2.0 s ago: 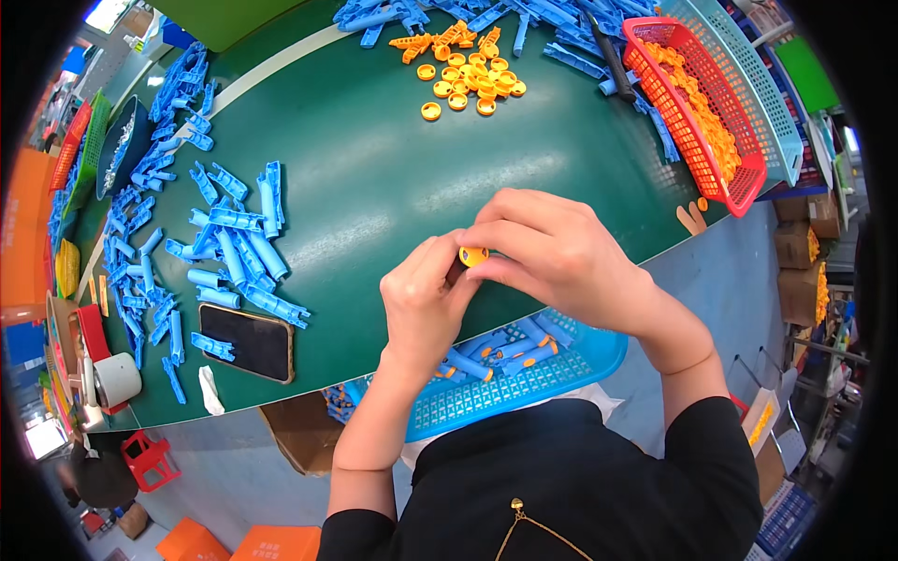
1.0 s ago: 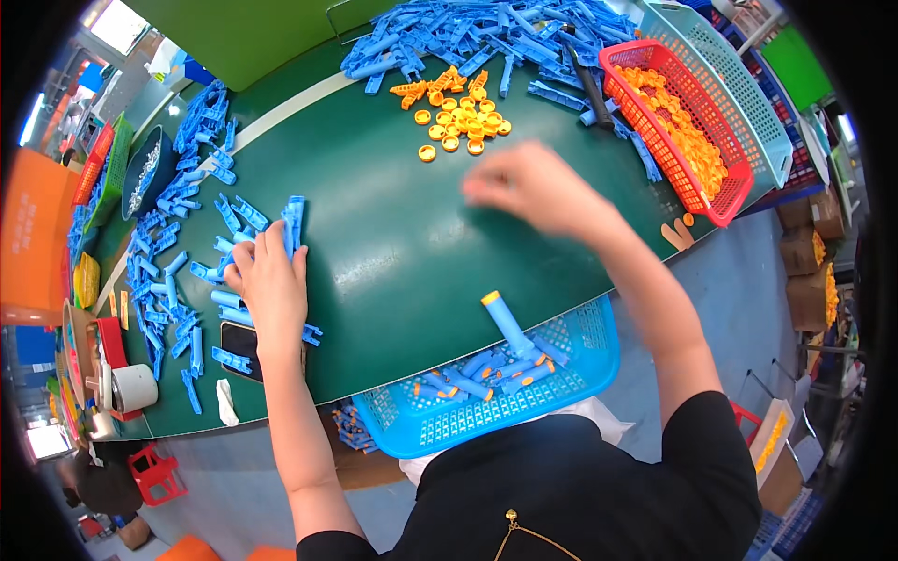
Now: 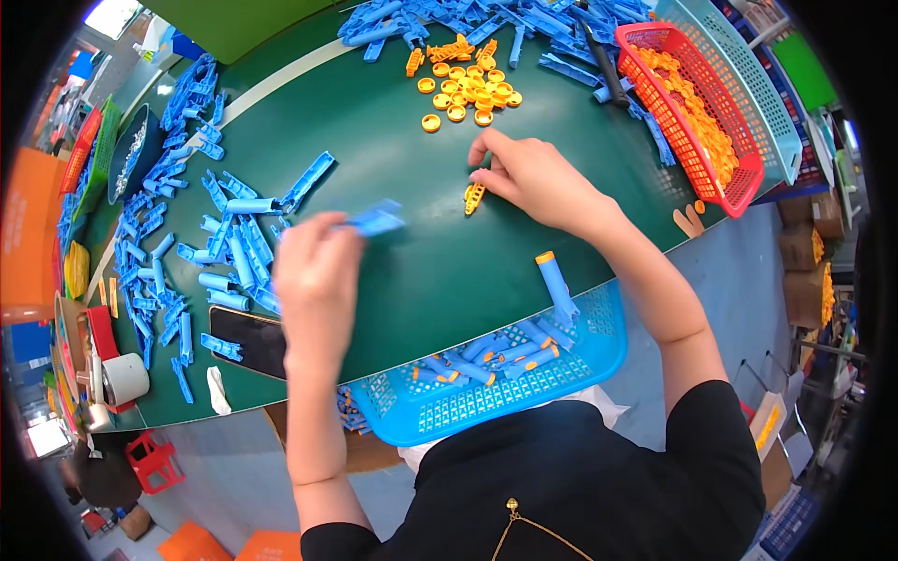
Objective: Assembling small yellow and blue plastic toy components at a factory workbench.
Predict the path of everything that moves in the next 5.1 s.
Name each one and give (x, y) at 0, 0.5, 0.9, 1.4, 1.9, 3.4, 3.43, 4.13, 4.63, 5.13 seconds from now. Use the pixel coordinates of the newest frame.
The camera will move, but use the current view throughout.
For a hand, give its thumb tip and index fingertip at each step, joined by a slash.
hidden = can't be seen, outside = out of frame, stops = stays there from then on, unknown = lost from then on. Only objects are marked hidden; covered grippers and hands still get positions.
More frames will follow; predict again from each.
blue plastic half shell: (373, 222) (423, 255) (422, 275) (452, 276) (453, 273) (465, 250) (465, 251) (461, 262) (454, 256) (442, 262)
yellow ribbed insert with spring: (474, 196) (476, 212) (490, 251) (452, 280) (452, 277) (478, 253) (478, 253) hidden hidden hidden
blue plastic half shell: hidden hidden hidden hidden hidden (575, 162) (575, 164) (467, 254) (454, 250) (442, 258)
left hand: (352, 247)/(349, 238) (441, 290)/(400, 218) (429, 296)/(389, 294) (466, 314)/(433, 237) (463, 309)/(431, 232) (438, 237)/(449, 207) (438, 238)/(447, 208) (447, 250)/(443, 217) (436, 267)/(416, 233) (458, 272)/(413, 249)
right hand: (477, 179)/(482, 161) (485, 198)/(487, 191) (500, 237)/(502, 232) (454, 264)/(454, 259) (451, 259)/(446, 247) (583, 170)/(583, 148) (581, 176)/(580, 152) (484, 273)/(471, 240) (473, 276)/(480, 241) (472, 271)/(475, 233)

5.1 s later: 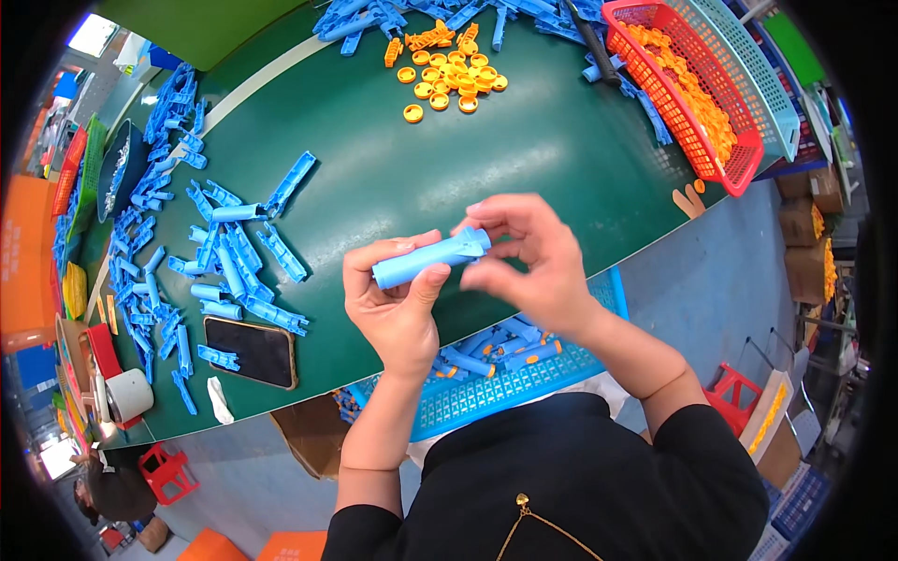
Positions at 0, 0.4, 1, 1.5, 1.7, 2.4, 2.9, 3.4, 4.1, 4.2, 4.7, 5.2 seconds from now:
blue plastic half shell: (432, 259) (431, 267) (464, 274) (423, 282) (408, 256) (431, 264) (430, 273) hidden hidden hidden hidden hidden
blue plastic half shell: (432, 255) (431, 265) (466, 271) (425, 281) (410, 254) (431, 263) hidden hidden hidden hidden hidden hidden
round yellow cap: (413, 114) (413, 114) (413, 114) (413, 114) (417, 111) (453, 183) (423, 269) (426, 265) hidden hidden hidden hidden
blue plastic half shell: (290, 184) (290, 184) (290, 184) (290, 184) (290, 184) (290, 184) (290, 184) (290, 184) (387, 229) (383, 232) (419, 248) (421, 246)
yellow ribbed insert with spring: (393, 52) (393, 52) (393, 52) (393, 52) (393, 52) (393, 52) (393, 52) (393, 52) (378, 63) (407, 126) (456, 214) (438, 223)
left hand: (449, 268)/(401, 247) (440, 279)/(411, 248) (456, 278)/(482, 262) (433, 295)/(391, 259) (420, 270)/(397, 243) (427, 275)/(425, 248) (430, 286)/(418, 248) (410, 261)/(441, 236) (375, 245)/(363, 209) (397, 255)/(348, 207) (440, 278)/(391, 204) (442, 281)/(391, 209)
right hand: (464, 267)/(465, 226) (462, 281)/(463, 237) (489, 274)/(479, 263) (423, 219)/(415, 230) (415, 124)/(417, 111) (461, 200)/(444, 180) (437, 288)/(419, 255) (435, 286)/(427, 256) (398, 66)/(392, 62) (420, 117)/(417, 117) (469, 202)/(462, 194) (465, 231)/(444, 212)

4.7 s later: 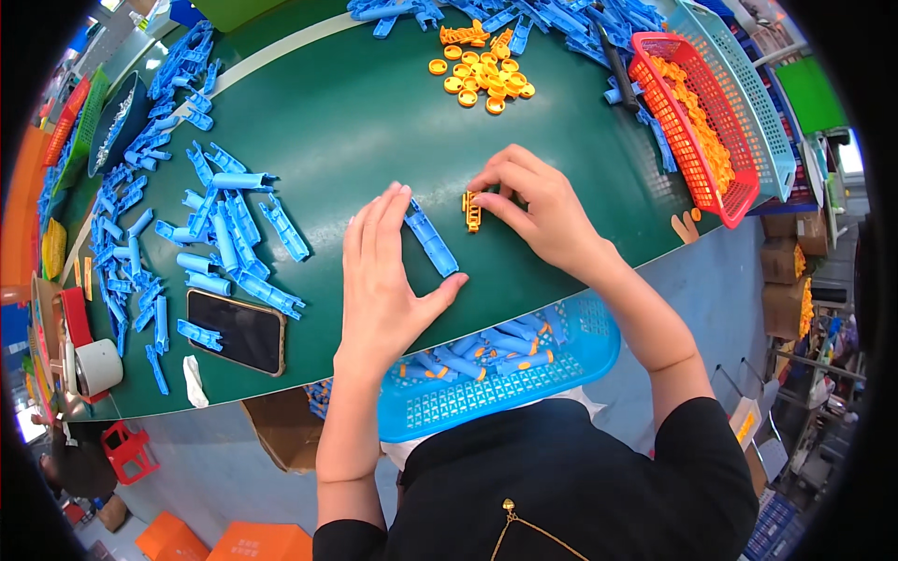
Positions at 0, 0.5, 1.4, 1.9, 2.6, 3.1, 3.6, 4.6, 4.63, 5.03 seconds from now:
blue plastic half shell: (431, 240) (432, 239) (434, 241) (434, 242) (433, 258) (499, 281) (465, 224) (476, 244) (473, 249) (477, 256)
yellow ribbed insert with spring: (471, 210) (452, 218) (450, 210) (434, 243) (432, 265) (494, 296) (471, 232) hidden hidden hidden
blue plastic half shell: hidden hidden hidden hidden hidden (613, 92) (550, 158) (478, 236) (476, 242) (473, 252)
left hand: (446, 273)/(410, 191) (447, 277)/(408, 197) (449, 275)/(411, 199) (448, 275)/(409, 198) (446, 286)/(420, 222) (490, 283)/(507, 268) (436, 209)/(459, 187) (461, 233)/(449, 208) (464, 233)/(451, 207) (453, 263)/(439, 224)
right hand: (484, 201)/(478, 192) (476, 229)/(459, 208) (455, 194)/(450, 185) (431, 227)/(431, 216) (441, 290)/(434, 266) (619, 99)/(612, 82) (548, 189)/(538, 155) (489, 258)/(475, 217) (488, 263)/(473, 220) (479, 280)/(487, 244)

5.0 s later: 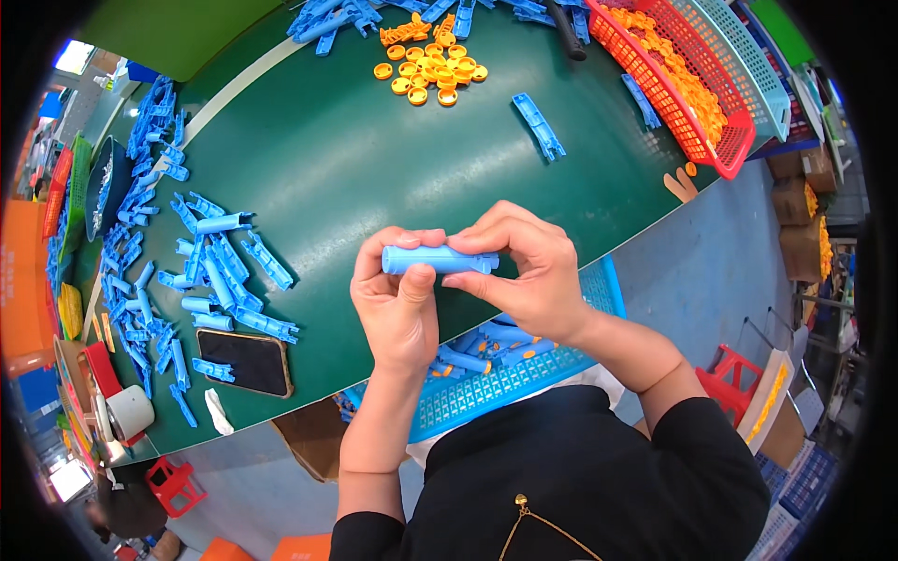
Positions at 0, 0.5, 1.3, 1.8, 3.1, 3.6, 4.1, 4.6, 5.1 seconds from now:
blue plastic half shell: (439, 262) (429, 256) (436, 269) (444, 310) (463, 256) (461, 267) (472, 294) (483, 321) (493, 347)
blue plastic half shell: (439, 257) (430, 253) (437, 266) (445, 310) (462, 254) hidden hidden hidden (493, 347)
round yellow cap: hidden hidden hidden hidden (465, 225) (459, 260) (461, 256) (454, 244) (462, 341)
left hand: (416, 274)/(401, 235) (432, 271)/(388, 246) (444, 283)/(398, 254) (475, 282)/(451, 278) (468, 260)/(457, 237) (442, 274)/(472, 217) (441, 252)/(482, 229) (419, 233)/(480, 238) (315, 277)/(283, 254)
right hand: (455, 282)/(454, 245) (466, 258)/(466, 225) (458, 285)/(464, 245) (481, 258)/(458, 250) (467, 239)/(453, 207) (475, 275)/(456, 246) (471, 270)/(466, 245) (469, 284)/(449, 241) (483, 276)/(465, 249)

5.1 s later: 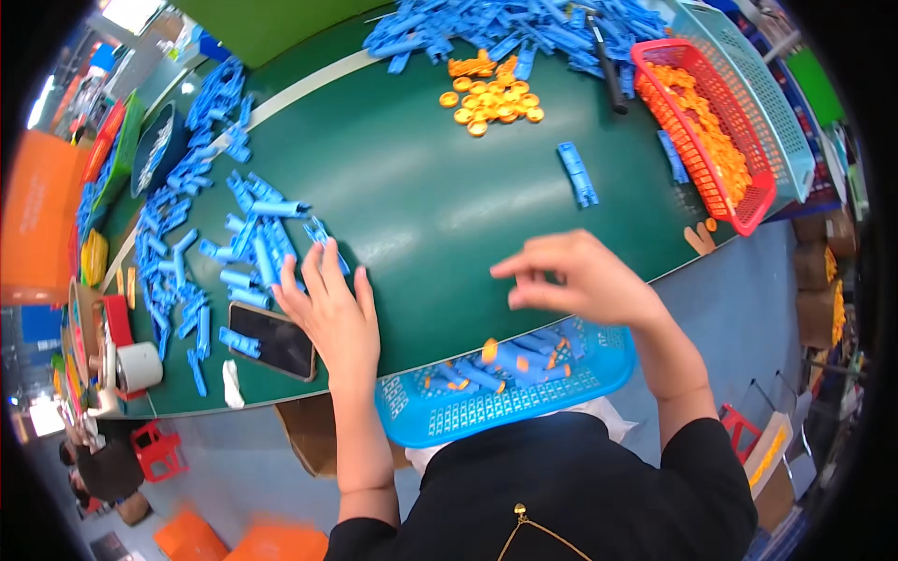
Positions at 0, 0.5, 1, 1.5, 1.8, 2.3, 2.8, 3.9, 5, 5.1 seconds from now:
blue plastic half shell: (327, 245) (446, 240) (453, 244) (457, 254) (460, 257) (459, 252) (459, 247) (480, 256) (493, 275) (492, 277)
yellow ribbed insert with spring: hidden (471, 66) (495, 185) (483, 203) (470, 252) (453, 259) (452, 253) (488, 264) hidden hidden
blue plastic half shell: (577, 174) (577, 174) (577, 174) (577, 174) (577, 174) (577, 174) (577, 174) (530, 224) (494, 268) (492, 271)
left hand: (360, 272)/(335, 244) (439, 267)/(424, 238) (447, 268)/(434, 240) (473, 291)/(437, 218) (477, 289)/(439, 214) unknown
right hand: (518, 294)/(505, 269) (481, 75)/(476, 64) (496, 195)/(495, 172) (483, 198)/(481, 189) (468, 233)/(473, 224) (469, 255)/(456, 233) (466, 280)/(462, 256) (541, 254)/(530, 215) (506, 286)/(514, 260) (505, 289)/(512, 262)

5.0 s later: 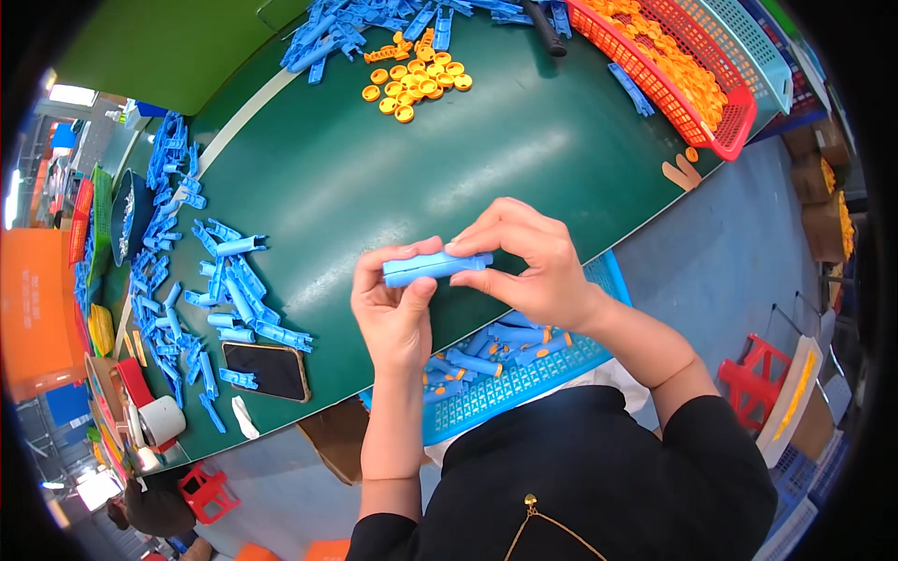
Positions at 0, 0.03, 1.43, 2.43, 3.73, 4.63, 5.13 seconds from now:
blue plastic half shell: (436, 271) (434, 273) (445, 271) (431, 279) (450, 280) (464, 313) hidden
blue plastic half shell: (436, 262) (434, 266) (448, 267) (430, 278) hidden (463, 314) hidden
round yellow cap: hidden hidden hidden (411, 109) (433, 279) (473, 291) hidden
left hand: (429, 281)/(401, 251) (424, 283)/(395, 252) (450, 269)/(465, 262) (448, 269)/(429, 262) (452, 278)/(438, 260) (369, 285)/(353, 263) (291, 300)/(280, 301)
right hand: (460, 275)/(459, 248) (459, 279)/(457, 251) (471, 269)/(468, 254) (410, 116)/(415, 103) (448, 295)/(428, 267) (474, 312)/(463, 282) (353, 60)/(339, 59)

